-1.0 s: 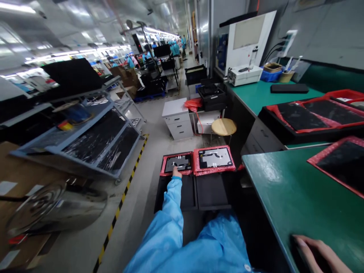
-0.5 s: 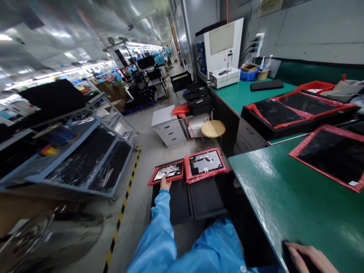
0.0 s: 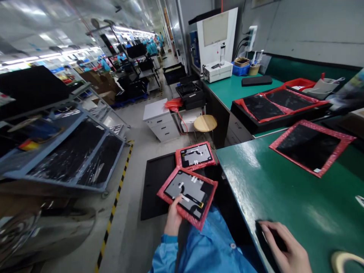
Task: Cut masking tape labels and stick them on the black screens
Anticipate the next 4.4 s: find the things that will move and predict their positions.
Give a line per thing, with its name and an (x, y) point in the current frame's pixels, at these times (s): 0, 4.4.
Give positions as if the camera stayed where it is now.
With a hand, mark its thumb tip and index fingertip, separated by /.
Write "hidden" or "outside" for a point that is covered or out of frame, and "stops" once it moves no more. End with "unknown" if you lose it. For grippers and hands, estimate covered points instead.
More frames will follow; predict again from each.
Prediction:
black screen with metal back on red bubble wrap: (188, 193) (210, 191)
left hand: (174, 190)/(175, 190) (298, 247)/(308, 235)

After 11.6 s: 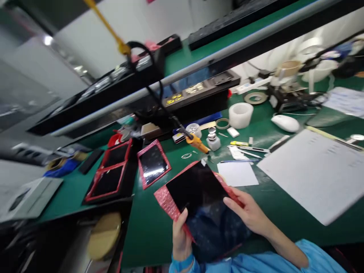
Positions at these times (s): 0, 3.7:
black screen with metal back on red bubble wrap: (206, 209) (241, 233)
left hand: (183, 204)/(184, 201) (198, 233)/(206, 209)

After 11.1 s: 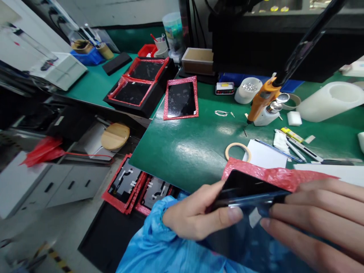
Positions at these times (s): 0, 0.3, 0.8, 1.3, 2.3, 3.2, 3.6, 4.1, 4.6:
black screen with metal back on red bubble wrap: (267, 224) (228, 200) (205, 222) (207, 217) (283, 220) (272, 232) (268, 230) (309, 240) (332, 263)
left hand: (245, 214)/(258, 194) (239, 178)/(253, 166) (229, 184)/(256, 177) (233, 183)/(254, 173) (297, 164)/(318, 132) (282, 177)/(307, 153) (266, 175)/(283, 157) (270, 173)/(264, 154) (276, 228)/(280, 187)

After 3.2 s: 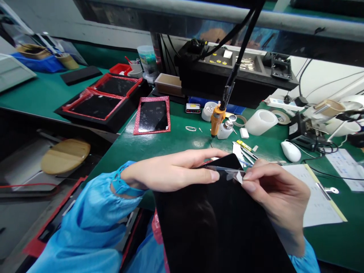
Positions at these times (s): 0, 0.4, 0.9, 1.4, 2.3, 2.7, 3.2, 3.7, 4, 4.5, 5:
black screen with metal back on red bubble wrap: (216, 224) (217, 224) (247, 226) (254, 236) (244, 229) (242, 229) (232, 222) (229, 225) (223, 218) (219, 218) (218, 217)
left hand: (221, 175)/(238, 156) (214, 176)/(228, 161) (219, 174)/(219, 161) (221, 219)/(228, 186) (221, 226)/(226, 189) (212, 219)/(219, 188) (199, 209)/(202, 184) (191, 206)/(193, 184) (195, 212)/(198, 185) (193, 208)/(196, 184) (185, 206)/(184, 186)
right hand: (235, 174)/(243, 181) (227, 173)/(233, 178) (222, 168)/(224, 167) (224, 190)/(231, 192) (218, 193)/(224, 195) (219, 189)/(215, 180) (248, 167)/(229, 173) (242, 184)/(236, 177) (208, 185)/(203, 179) (202, 191)/(199, 193) (216, 185)/(217, 169)

